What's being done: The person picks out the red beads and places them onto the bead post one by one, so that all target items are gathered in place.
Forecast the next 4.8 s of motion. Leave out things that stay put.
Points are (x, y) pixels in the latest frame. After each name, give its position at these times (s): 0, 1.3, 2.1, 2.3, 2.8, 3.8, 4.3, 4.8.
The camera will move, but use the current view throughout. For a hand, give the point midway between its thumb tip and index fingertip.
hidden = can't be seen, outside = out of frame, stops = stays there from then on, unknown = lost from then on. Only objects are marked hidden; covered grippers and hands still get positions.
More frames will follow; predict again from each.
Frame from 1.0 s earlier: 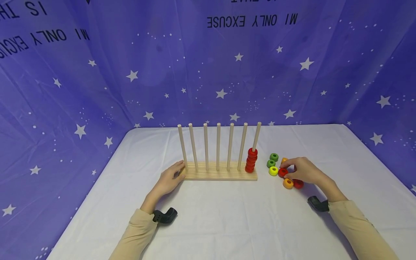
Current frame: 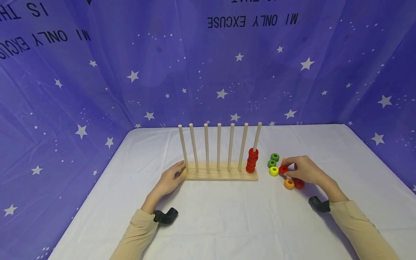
red wooden bead: (283, 170) (282, 165) (279, 160) (278, 158) (275, 153) (272, 137) (271, 129) (269, 123)
right hand: (284, 171) (282, 166) (280, 162) (278, 160) (275, 155) (273, 138) (271, 130) (270, 125)

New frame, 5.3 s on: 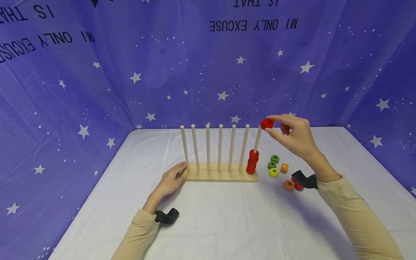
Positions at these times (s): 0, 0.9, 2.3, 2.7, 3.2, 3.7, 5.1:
red wooden bead: (266, 124) (261, 123) (260, 128) (259, 130) (259, 132) (258, 136) (256, 145)
right hand: (267, 126) (261, 124) (258, 129) (259, 131) (259, 134) (257, 138) (255, 146)

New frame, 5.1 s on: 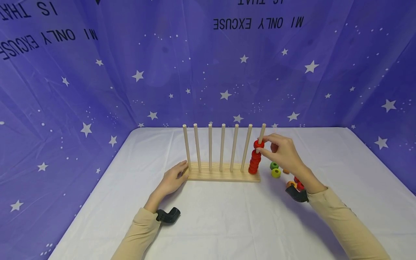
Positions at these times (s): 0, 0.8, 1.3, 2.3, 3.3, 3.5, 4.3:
right hand: (257, 146) (257, 150) (257, 150) (260, 153) (269, 156) (272, 157) (285, 162)

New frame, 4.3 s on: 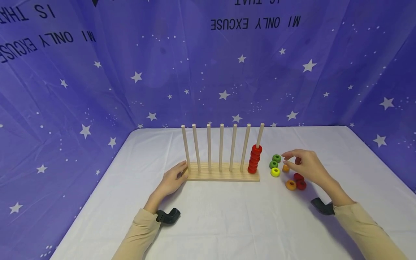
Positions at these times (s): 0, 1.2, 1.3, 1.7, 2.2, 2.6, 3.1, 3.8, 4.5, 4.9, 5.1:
red wooden bead: (298, 177) (298, 177) (298, 177) (298, 178) (298, 177) (298, 176) (298, 172) (296, 168) (292, 166) (290, 164) (289, 162)
right hand: (284, 161) (297, 171) (298, 173) (299, 178) (297, 180) (297, 178) (296, 175) (295, 170) (292, 167) (291, 165) (290, 163)

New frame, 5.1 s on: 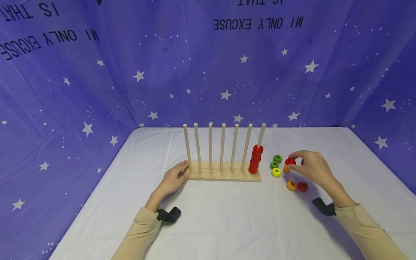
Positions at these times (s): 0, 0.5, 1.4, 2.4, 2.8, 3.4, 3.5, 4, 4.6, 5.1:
red wooden bead: (290, 162) (288, 161) (281, 155) (278, 147) (275, 145) (274, 137) (274, 136) (274, 128) (272, 121) (267, 121)
right hand: (291, 164) (288, 161) (281, 156) (276, 148) (274, 145) (273, 138) (273, 136) (274, 128) (272, 122) (268, 121)

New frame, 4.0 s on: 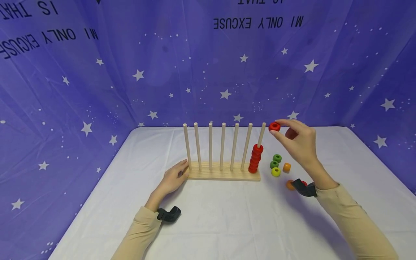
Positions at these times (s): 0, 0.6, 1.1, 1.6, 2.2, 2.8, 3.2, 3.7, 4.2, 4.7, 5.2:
red wooden bead: (274, 127) (272, 121) (268, 121) (265, 121) (265, 123) (264, 125) (264, 125) (263, 129) (262, 133) (261, 135) (261, 137)
right hand: (274, 128) (273, 122) (268, 121) (265, 121) (265, 124) (265, 125) (263, 126) (263, 130) (263, 133) (262, 135) (261, 138)

